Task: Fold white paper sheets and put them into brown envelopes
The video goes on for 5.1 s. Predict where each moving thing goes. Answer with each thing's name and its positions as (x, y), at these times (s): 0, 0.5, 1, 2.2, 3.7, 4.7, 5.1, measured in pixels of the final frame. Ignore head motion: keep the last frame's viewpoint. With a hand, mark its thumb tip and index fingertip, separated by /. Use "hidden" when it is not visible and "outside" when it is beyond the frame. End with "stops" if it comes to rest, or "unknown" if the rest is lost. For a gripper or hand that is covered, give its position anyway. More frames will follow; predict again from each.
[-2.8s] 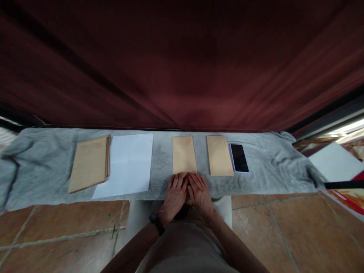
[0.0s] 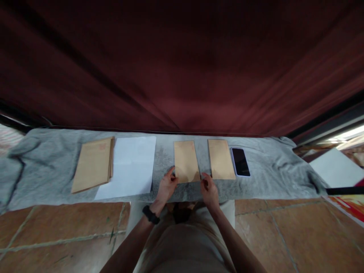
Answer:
left hand: (178, 179)/(178, 168) (178, 180)/(180, 171) (192, 196)/(193, 183) (179, 188)/(179, 179) (187, 179)/(184, 175) (180, 178)/(180, 167) (182, 182)/(186, 173)
right hand: (201, 181)/(200, 175) (193, 191)/(188, 180) (195, 192)/(191, 181) (198, 189)/(194, 181) (199, 179)/(195, 180) (188, 188)/(182, 178) (188, 191)/(183, 181)

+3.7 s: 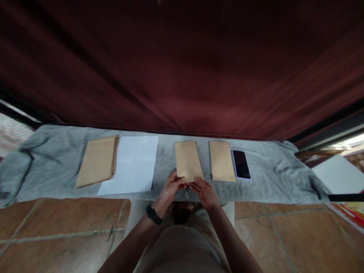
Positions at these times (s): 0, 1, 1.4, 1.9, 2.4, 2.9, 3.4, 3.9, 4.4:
brown envelope: (188, 161) (188, 159) (187, 159) (187, 159) (187, 159) (197, 152) (210, 161) (227, 160) (225, 160)
left hand: (187, 178)/(185, 174) (180, 177)/(181, 166) (182, 182)/(187, 172) (184, 188)/(190, 179) (179, 178)/(178, 169) (194, 173)/(190, 164) (206, 178)/(203, 171) (221, 174)/(217, 168) (220, 173)/(215, 166)
right hand: (199, 179)/(195, 180) (188, 188)/(183, 177) (188, 190)/(183, 180) (193, 191)/(191, 180) (194, 190)/(193, 178) (196, 180)/(194, 171) (215, 178)/(211, 181) (235, 179)/(231, 182) (236, 183)/(236, 178)

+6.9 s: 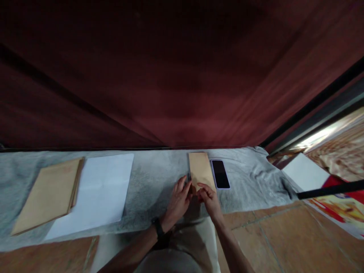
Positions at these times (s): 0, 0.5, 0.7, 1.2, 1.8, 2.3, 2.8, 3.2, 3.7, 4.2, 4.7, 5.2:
white paper sheet: (98, 193) (98, 193) (94, 192) (94, 191) (91, 190) (90, 190) (115, 196) (149, 193) (156, 184) (157, 185) (155, 186) (158, 184)
left hand: (189, 194)/(193, 182) (124, 204)/(110, 196) (125, 209)/(114, 201) (107, 207)/(111, 207) (102, 205)/(105, 207) (100, 204)/(97, 209) (145, 202)/(149, 200) (174, 210)/(179, 200) (150, 202)/(148, 193) (141, 205)/(142, 190) (153, 193)/(153, 180) (162, 182)/(161, 171)
right hand: (201, 189)/(197, 185) (170, 205)/(166, 198) (169, 207)/(165, 198) (169, 207)/(165, 197) (170, 207)/(165, 197) (170, 207)/(166, 197) (172, 203)/(169, 194) (178, 193)/(178, 187) (181, 189)/(179, 182) (183, 190)/(182, 178) (169, 188)/(169, 176) (168, 182)/(166, 175)

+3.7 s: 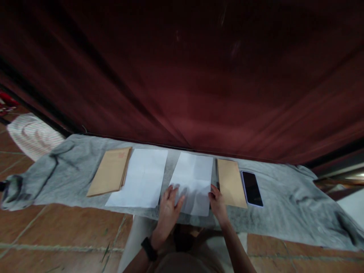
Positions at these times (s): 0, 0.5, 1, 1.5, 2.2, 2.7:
left hand: (181, 197)/(179, 189) (172, 198)/(173, 184) (184, 189)/(185, 178) (191, 181)/(191, 171) (185, 172)/(184, 163) (188, 190)/(190, 180)
right hand: (209, 193)/(207, 186) (210, 194)/(210, 182) (197, 188)/(198, 177) (197, 182)/(194, 176) (195, 171)/(196, 163) (193, 179)/(193, 171)

